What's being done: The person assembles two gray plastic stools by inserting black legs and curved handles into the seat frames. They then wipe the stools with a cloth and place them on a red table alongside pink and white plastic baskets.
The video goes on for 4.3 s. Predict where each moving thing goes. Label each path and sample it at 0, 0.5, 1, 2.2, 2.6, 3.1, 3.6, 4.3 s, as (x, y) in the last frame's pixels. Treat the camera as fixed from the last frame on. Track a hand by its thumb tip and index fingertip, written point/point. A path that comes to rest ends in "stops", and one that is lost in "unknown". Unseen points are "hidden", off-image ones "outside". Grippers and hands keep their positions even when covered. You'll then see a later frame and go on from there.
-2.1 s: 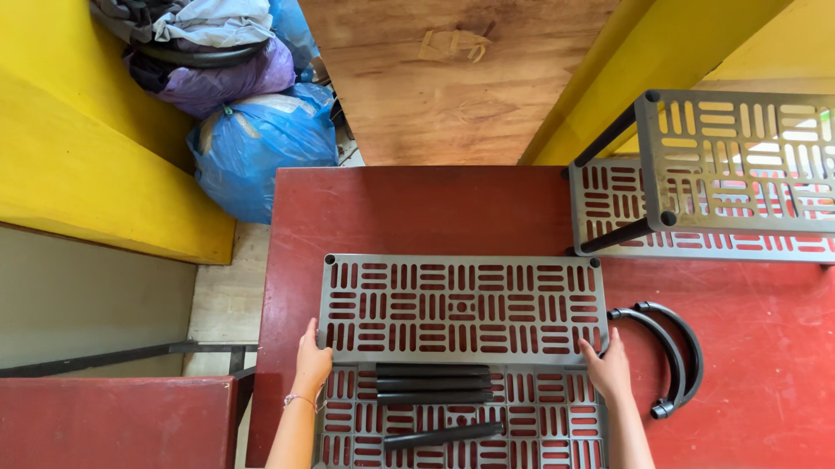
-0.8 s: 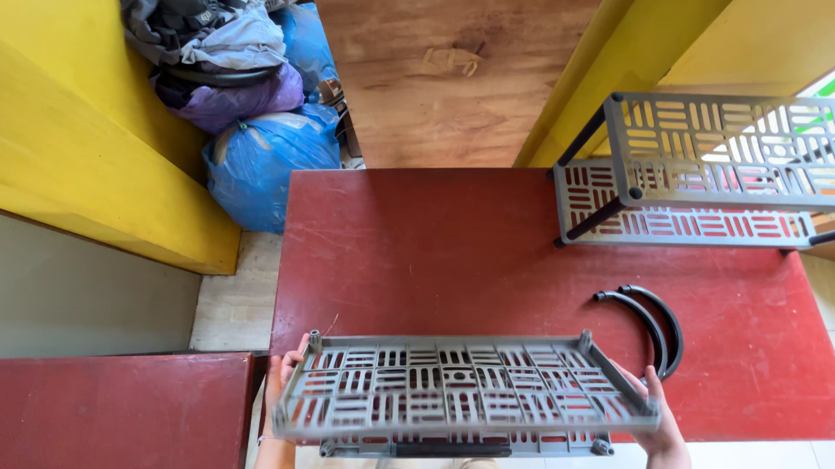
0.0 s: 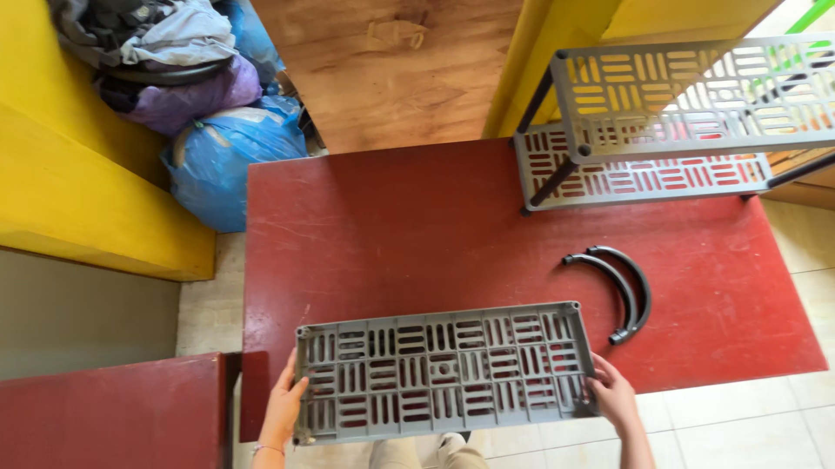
gray slotted plastic shelf: (444, 371) (429, 368) (429, 363) (431, 362) (442, 375) (446, 366) (449, 366) (461, 369)
left hand: (309, 375)/(299, 343) (297, 375)/(290, 350) (298, 384)/(288, 354) (376, 389)/(342, 344) (417, 414)/(409, 351) (413, 402)/(389, 336) (372, 366)/(344, 331) (356, 346)/(331, 322)
right hand: (582, 373)/(585, 344) (575, 380)/(574, 348) (572, 390)/(570, 363) (496, 389)/(514, 338) (453, 411)/(436, 348) (456, 400)/(442, 341) (463, 402)/(446, 341) (435, 405)/(420, 337)

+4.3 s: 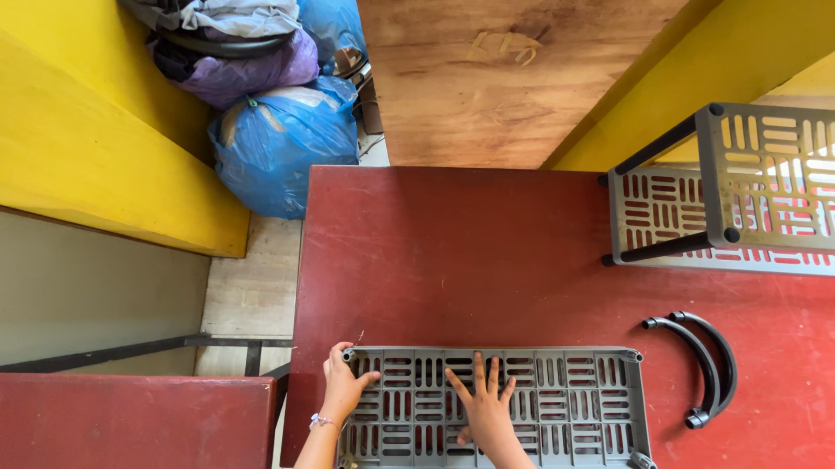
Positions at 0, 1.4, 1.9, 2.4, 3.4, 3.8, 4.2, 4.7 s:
gray slotted plastic shelf: (492, 408) (491, 409) (492, 417) (496, 425) (494, 416) (494, 420) (495, 418) (508, 385)
left hand: (376, 373)/(348, 344) (442, 423)/(402, 343) (432, 424)/(401, 349) outside/(476, 434) (438, 449)/(473, 423) (442, 467)/(463, 407) (437, 433)/(413, 377) (380, 389)/(348, 362)
right hand: (461, 444)/(447, 368) (518, 399)/(516, 335) (512, 412)/(520, 350) (523, 370)/(512, 355) (526, 372)/(517, 354) (526, 390)/(504, 351) (485, 418)/(502, 371) (485, 419)/(508, 365)

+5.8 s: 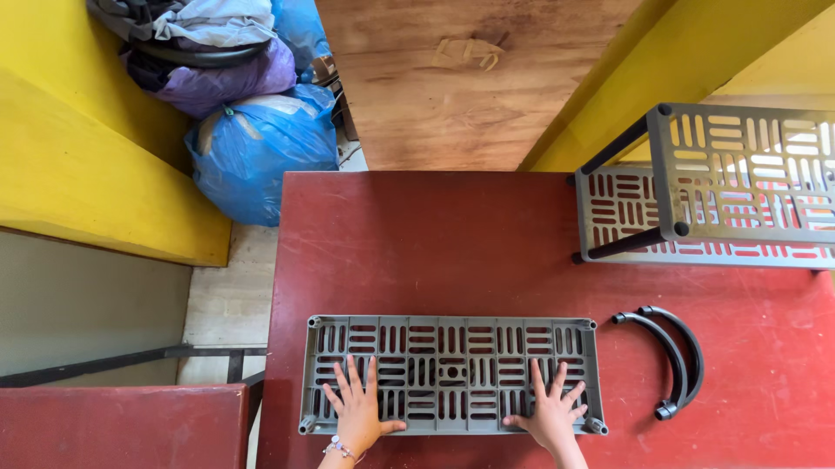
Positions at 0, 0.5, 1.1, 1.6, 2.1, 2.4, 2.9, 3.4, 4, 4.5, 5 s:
gray slotted plastic shelf: (780, 173) (780, 173) (780, 173) (780, 173) (780, 173) (775, 169) (761, 179) (758, 191) (629, 247) (615, 246) (606, 234)
gray slotted shelf with feet: (711, 216) (711, 216) (711, 216) (711, 216) (711, 216) (708, 222) (687, 226) (676, 232) (573, 274) (558, 273) (555, 259)
black tube leg: (628, 242) (628, 242) (628, 242) (628, 242) (628, 242) (624, 248) (616, 248) (600, 258) (471, 310) (467, 331) hidden
black tube leg: hidden hidden outside outside outside outside outside outside (765, 324) (750, 312) (756, 297)
black tube leg: (616, 145) (616, 145) (616, 145) (616, 145) (616, 145) hidden hidden hidden (446, 198) (425, 211) (426, 189)
black tube leg: hidden hidden outside outside outside outside outside outside (761, 221) (728, 213) (729, 198)
left hand: (408, 429)/(368, 356) (408, 426)/(367, 356) (405, 397)/(381, 350) (538, 345)/(503, 286) (637, 265)/(597, 237) (625, 244)/(582, 221) (612, 242)/(584, 225) (586, 249)/(575, 236) (441, 302)/(447, 293) (446, 327)/(434, 299) (441, 315)/(435, 299)
right hand: (502, 422)/(534, 359) (505, 414)/(535, 355) (523, 398)/(521, 366) (567, 371)/(566, 348) (704, 288)/(702, 271) (731, 256)/(732, 244) (759, 248)/(765, 232) (729, 258)/(737, 247) (606, 321)/(581, 321) (590, 333)/(596, 296) (577, 313)/(580, 278)

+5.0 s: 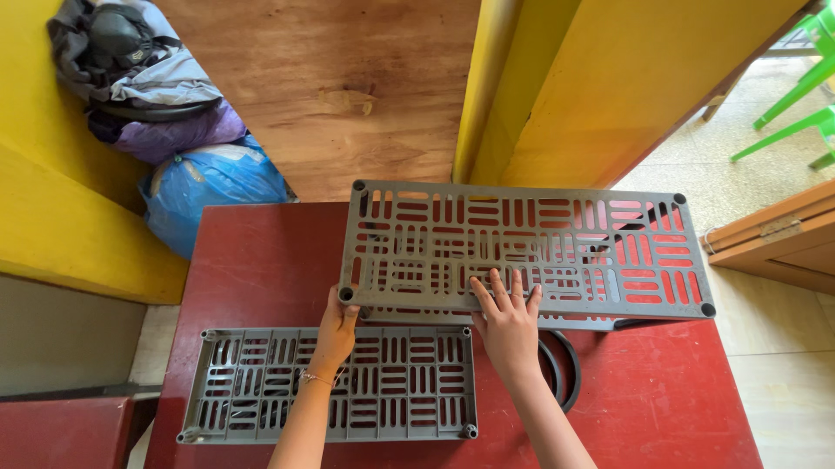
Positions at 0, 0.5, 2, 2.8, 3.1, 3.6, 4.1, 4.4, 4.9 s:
gray slotted plastic shelf: (522, 248) (540, 247) (525, 238) (534, 241) (534, 241) (538, 242) (540, 235) (525, 230) (470, 240)
left hand: (356, 301)/(357, 289) (370, 294)/(376, 288) (470, 288)/(480, 263) (478, 291)/(476, 257) (381, 228)/(355, 214) (372, 236)/(372, 224) (368, 237)/(359, 216) (338, 250)/(330, 210) (242, 285)/(246, 246)
right hand: (474, 311)/(476, 277) (542, 311)/(542, 273) (719, 309)/(701, 301) (709, 320)/(709, 316) (727, 315)/(715, 322) (727, 317)/(717, 318) (732, 315)/(721, 309) (735, 311)/(718, 303) (705, 305)/(694, 295)

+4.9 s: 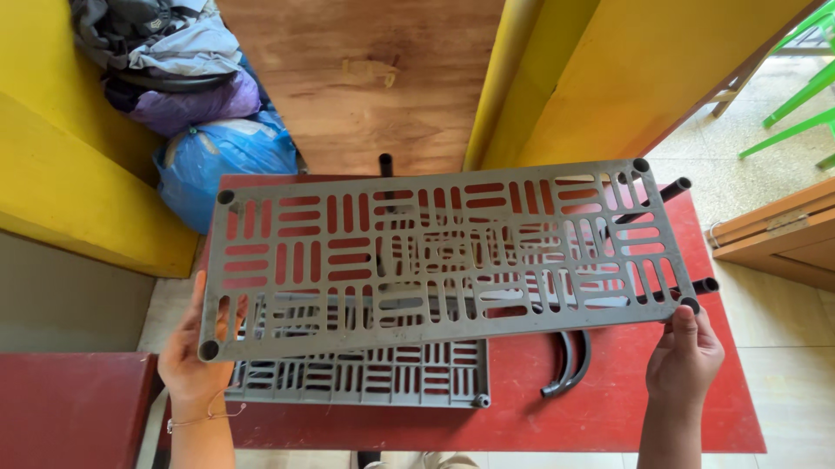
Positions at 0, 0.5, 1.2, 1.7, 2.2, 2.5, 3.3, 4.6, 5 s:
gray slotted plastic shelf: (445, 254) (350, 330) (281, 433) (315, 407) (318, 400) (321, 407) (327, 399) (343, 411) (346, 411)
left hand: (203, 320)/(207, 277) (166, 387)/(151, 358) (142, 409)/(151, 404) (189, 396)/(187, 380) (204, 396)/(196, 380) (206, 394)/(199, 380) (214, 416)/(211, 390) (287, 444)/(262, 376) (289, 444)/(262, 377)
right hand: (688, 310)/(677, 300) (630, 357)/(619, 340) (529, 401)/(526, 387) (496, 409)/(510, 359) (491, 409)/(496, 361) (497, 422)/(501, 376) (497, 434)/(507, 376) (403, 434)/(441, 390) (406, 433)/(444, 389)

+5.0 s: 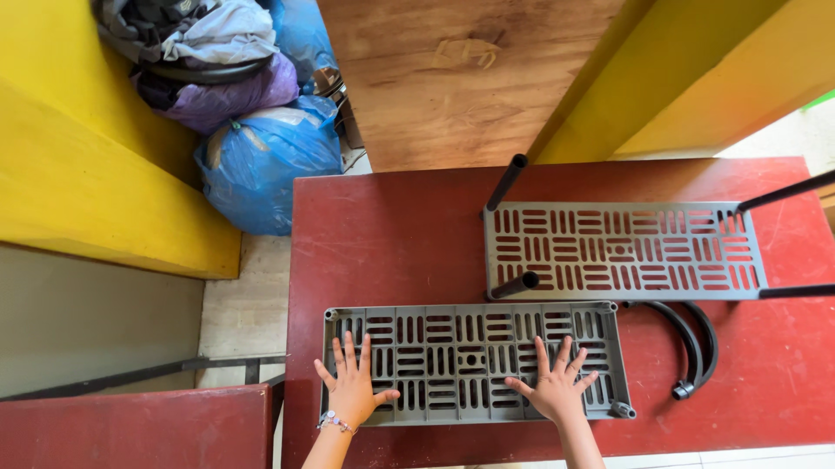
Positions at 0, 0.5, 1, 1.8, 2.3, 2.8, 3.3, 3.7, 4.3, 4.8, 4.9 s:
gray slotted plastic shelf: (471, 361) (472, 335) stops
black tube leg: (513, 287) (513, 287) (546, 263) (457, 314) (457, 281) stops
black tube leg: (800, 290) (800, 290) (800, 290) (800, 290) (800, 290) (800, 290) (800, 290) (814, 258) (819, 256) (726, 257) (678, 275)
left hand: (399, 396)/(363, 335) (477, 324)/(437, 275) (520, 273)/(510, 255) (409, 313)/(408, 317) (482, 397)/(462, 341) (474, 395)/(458, 341) (545, 319)/(535, 273) (553, 308)/(539, 262) (550, 307)/(539, 259) (560, 290)/(542, 252) (566, 301)/(544, 258)
right hand: (506, 381)/(538, 338) (496, 385)/(514, 333) (559, 330)/(547, 286) (559, 334)/(545, 290) (504, 394)/(515, 339) (511, 388)/(514, 335) (709, 285)/(753, 285) (752, 271)/(766, 258) (748, 268)/(753, 260) (677, 289)/(681, 272) (634, 301)/(630, 281)

